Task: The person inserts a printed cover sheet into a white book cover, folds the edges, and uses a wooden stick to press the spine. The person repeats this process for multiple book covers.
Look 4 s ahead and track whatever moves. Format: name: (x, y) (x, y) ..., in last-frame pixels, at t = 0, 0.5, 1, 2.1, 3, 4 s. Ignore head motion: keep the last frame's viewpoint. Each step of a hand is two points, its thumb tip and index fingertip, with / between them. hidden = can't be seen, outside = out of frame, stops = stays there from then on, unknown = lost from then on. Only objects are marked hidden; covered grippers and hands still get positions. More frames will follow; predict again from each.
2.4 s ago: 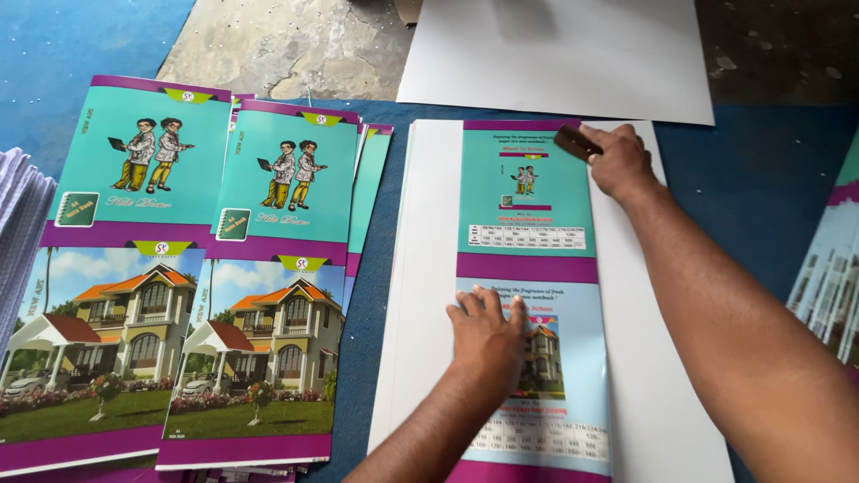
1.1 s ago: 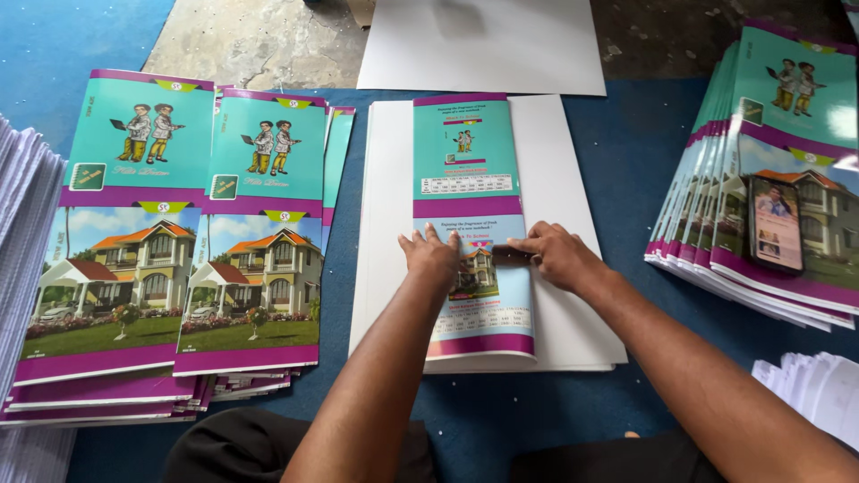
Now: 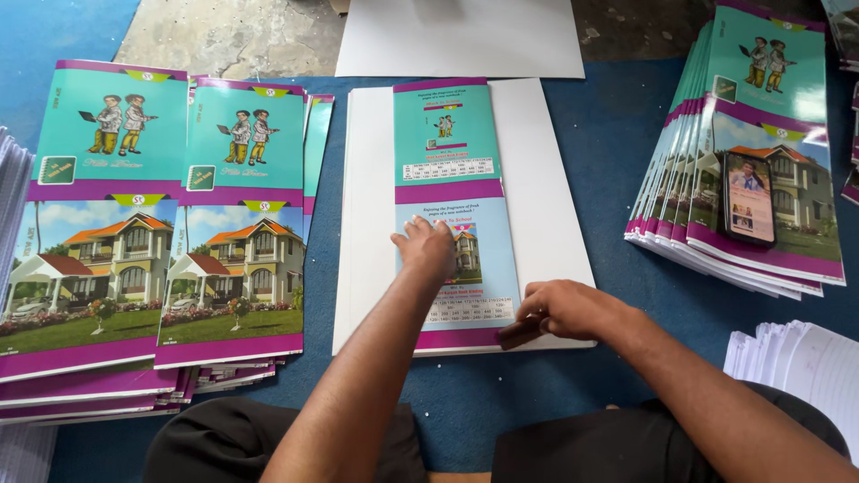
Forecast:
teal and purple printed book cover: (454, 215) (454, 214) (437, 213) (341, 173) (249, 222) (249, 222)
printed book cover with white inside: (534, 208) (534, 208) (534, 208) (476, 214) (461, 205) (474, 213)
flat brown wooden stick: (523, 330) (608, 289) (642, 310) stops
left hand: (443, 254)/(435, 221) (521, 278)/(492, 225) (498, 269)/(485, 218) (296, 203)/(304, 172) (183, 268)/(183, 248) (379, 258)/(368, 238)
right hand: (544, 328)/(519, 323) (603, 285)/(604, 270) (585, 264)/(611, 272) (573, 262)/(585, 262) (574, 261)/(574, 267) (590, 250)/(602, 222)

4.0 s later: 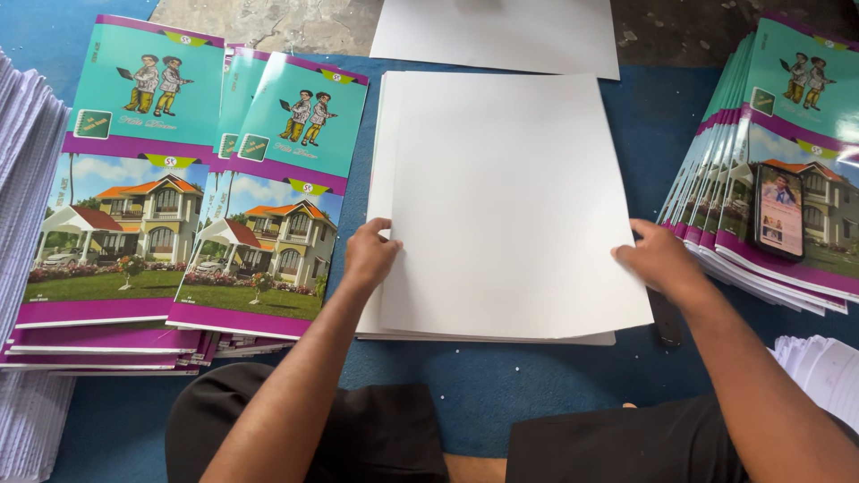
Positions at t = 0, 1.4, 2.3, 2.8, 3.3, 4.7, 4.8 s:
printed book cover with white inside: (501, 204) (473, 175) (468, 193) (466, 195) (465, 196) (467, 182) (467, 184)
left hand: (399, 242)/(388, 222) (441, 218)/(434, 229) (419, 237)/(405, 224) (410, 234)/(405, 225) (419, 228)/(423, 213) (457, 265)/(440, 210) (456, 264)/(441, 205)
right hand: (613, 251)/(626, 224) (457, 227)/(459, 198) (462, 213)/(487, 169) (459, 215)/(485, 170) (460, 213)/(484, 173) (478, 209)/(492, 178) (482, 213)/(494, 180)

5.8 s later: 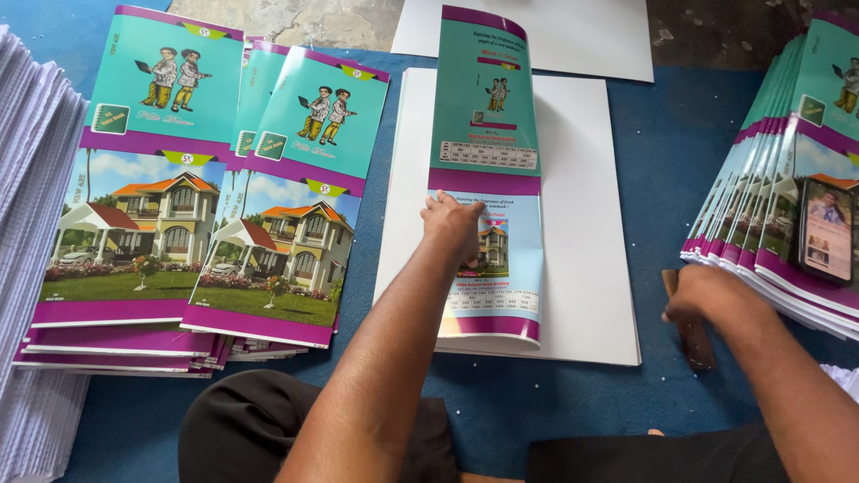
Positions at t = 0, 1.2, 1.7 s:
flat brown wooden stick: (689, 322) (536, 234) (523, 185)
right hand: (673, 318)/(693, 308) (571, 248)/(544, 225) (556, 205)/(531, 183)

